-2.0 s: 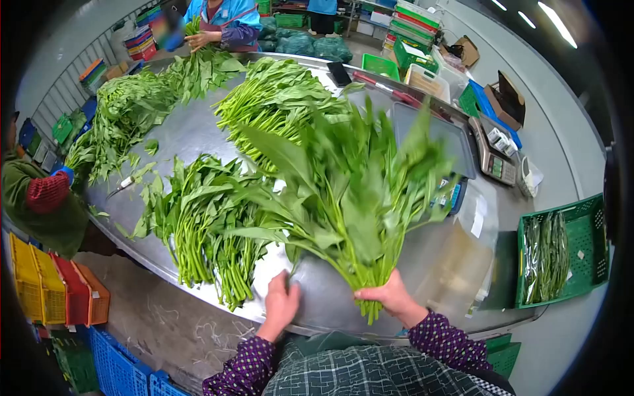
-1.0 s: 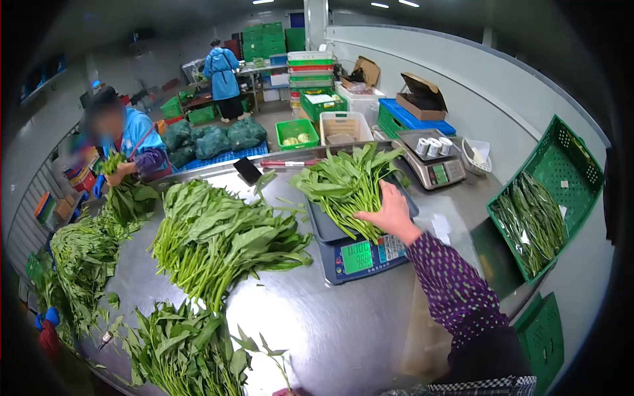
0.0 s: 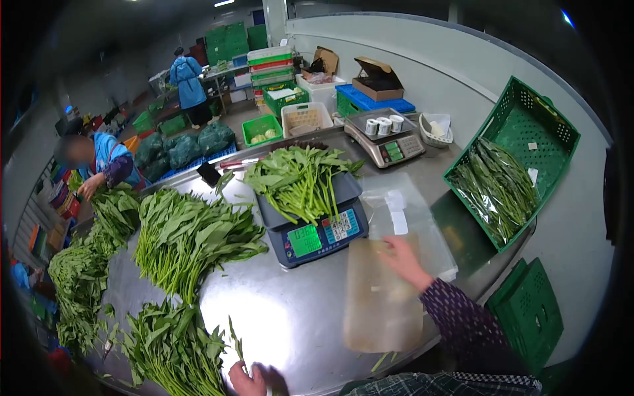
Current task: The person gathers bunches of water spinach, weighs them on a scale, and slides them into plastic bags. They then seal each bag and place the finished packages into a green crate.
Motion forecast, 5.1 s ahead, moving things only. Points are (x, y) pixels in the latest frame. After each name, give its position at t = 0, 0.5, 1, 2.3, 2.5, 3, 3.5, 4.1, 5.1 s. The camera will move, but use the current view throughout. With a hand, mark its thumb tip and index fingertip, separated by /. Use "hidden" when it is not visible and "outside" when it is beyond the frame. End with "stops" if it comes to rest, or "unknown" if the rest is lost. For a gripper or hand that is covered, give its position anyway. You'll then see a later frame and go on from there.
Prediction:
large bunch of water spinach: (300, 181) (300, 181) (300, 181) (300, 181) (300, 181) (295, 173) (390, 230) (387, 296) (463, 328)
translucent beige plastic sheet: (383, 295) (383, 284) (383, 284) (383, 284) (383, 284) (383, 284) (383, 284) (388, 278) (455, 327)
clear plastic bag: hidden hidden hidden hidden hidden hidden hidden (414, 221) (417, 238)
few water spinach stalks: hidden (326, 168) (398, 104) (272, 294) (294, 282) (294, 282) (294, 282) (294, 282) hidden
left hand: (258, 368)/(242, 364) (301, 299)/(290, 291) (330, 192)/(322, 179) (288, 310)/(270, 302) (284, 253)/(277, 254) (289, 183)/(290, 195) (359, 242)/(373, 236) (368, 278)/(357, 283) (414, 294)/(414, 278)
right hand: (378, 253)/(384, 238) (325, 196)/(331, 193) (388, 134)/(387, 136) (306, 177)/(309, 171) (308, 151)/(312, 161) (297, 181)/(302, 190) (398, 240)/(387, 228) (415, 265)/(412, 265) (459, 339)/(475, 310)

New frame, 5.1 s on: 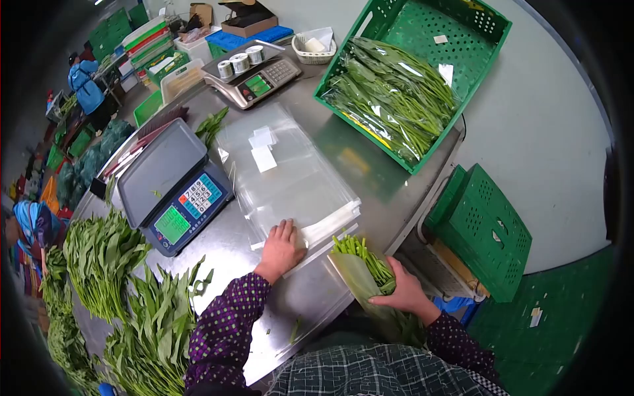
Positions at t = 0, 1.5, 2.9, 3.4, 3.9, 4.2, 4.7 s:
large bunch of water spinach: (376, 285) (310, 317) (246, 300) (287, 370) (291, 334) (295, 390) (302, 338)
translucent beige plastic sheet: (365, 285) (309, 294) (291, 232) outside (334, 3) (280, 131) (280, 131)
clear plastic bag: (287, 183) (291, 279) (268, 280) (291, 299) (286, 291) (293, 318) (311, 348)
left hand: (303, 250)/(296, 231) (271, 300)/(268, 298) (277, 310)/(265, 312) (233, 358)/(212, 368) (217, 299)/(203, 311) outside outside
right hand: (373, 301)/(389, 257) (321, 287)/(320, 277) (271, 322)/(293, 308) unknown

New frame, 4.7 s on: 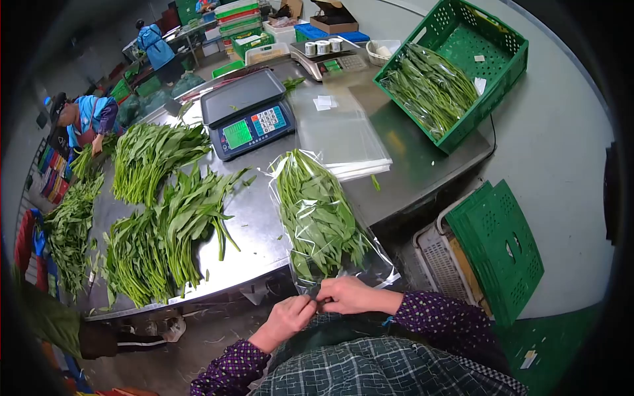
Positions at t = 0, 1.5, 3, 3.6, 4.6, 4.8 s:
large bunch of water spinach: (315, 215) (316, 192) hidden hidden hidden hidden
leafy bunch of water spinach: (198, 208) (198, 208) (192, 216) (186, 216) (225, 93) (229, 93)
clear plastic bag: (319, 223) (318, 195) hidden hidden hidden hidden
left hand: (312, 310)/(312, 306) (295, 253)/(294, 240) (192, 255)/(169, 264) (204, 248)/(200, 253) (202, 143)/(185, 133) (115, 251)/(104, 259)
right hand: (324, 306)/(324, 299) (372, 193)/(361, 190) (291, 172)/(291, 169) (198, 244)/(209, 229) (226, 98)/(232, 95) (197, 181)/(198, 174)

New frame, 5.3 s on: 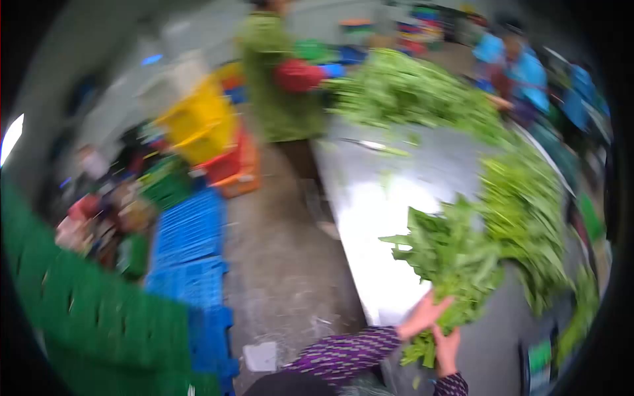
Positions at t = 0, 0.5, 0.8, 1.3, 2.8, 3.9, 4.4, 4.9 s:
pile of water spinach: (448, 267) (454, 291) (463, 297) stops
handful of water spinach: hidden hidden hidden (470, 303) (581, 295) hidden hidden hidden
left hand: (443, 302)/(438, 290) (428, 298)/(423, 302) (444, 302)/(443, 299) (464, 327)/(462, 333) (450, 350)/(459, 337) (523, 350)/(522, 342) unknown
right hand: (433, 324)/(445, 313) (444, 358)/(454, 351) (455, 359)/(469, 351) (444, 356)/(440, 354) unknown

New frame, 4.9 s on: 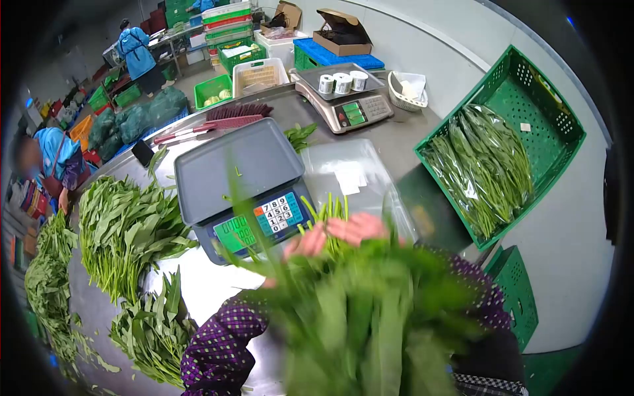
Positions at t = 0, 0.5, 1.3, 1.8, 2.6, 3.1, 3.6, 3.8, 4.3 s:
leafy bunch of water spinach: (357, 302) (356, 311) (356, 311) (363, 313) (378, 342) (449, 332) (440, 325) (435, 333) (413, 348)
translucent beige plastic sheet: (342, 293) (342, 293) (342, 293) (352, 294) (350, 312) (438, 327) (428, 323) (426, 327) (407, 339)
clear plastic bag: hidden hidden hidden (367, 213) (367, 213) (367, 213) (366, 215) (361, 213) (363, 237)
left hand: (312, 255)/(322, 235) (318, 271)/(312, 249) (325, 288)/(307, 277) (307, 299)/(299, 299) (373, 316)/(331, 295) (380, 304)/(376, 283) (371, 278)/(369, 275) (368, 273)/(366, 270) (393, 286)/(396, 275)
right hand: (351, 253)/(332, 240) (321, 223)/(316, 215) (338, 238)/(336, 222) (381, 266)/(380, 263) (348, 311)/(368, 265) (436, 345)/(459, 311) (426, 347)/(451, 311) (426, 349)/(448, 311) (410, 353)/(429, 309)

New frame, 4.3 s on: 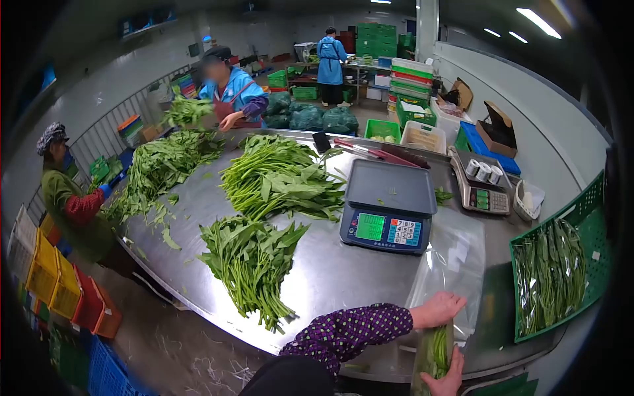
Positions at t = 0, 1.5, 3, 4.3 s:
leafy bunch of water spinach: (438, 356) (368, 360) (485, 353) (395, 375)
translucent beige plastic sheet: (434, 356) (376, 354) (598, 159) (486, 258)
clear plastic bag: (448, 275) (385, 340) (452, 305) (391, 369)
left hand: (450, 311)/(457, 302) (327, 379)/(351, 362) (446, 310)/(451, 307) outside
right hand: (425, 375)/(461, 347) outside/(395, 378) unknown

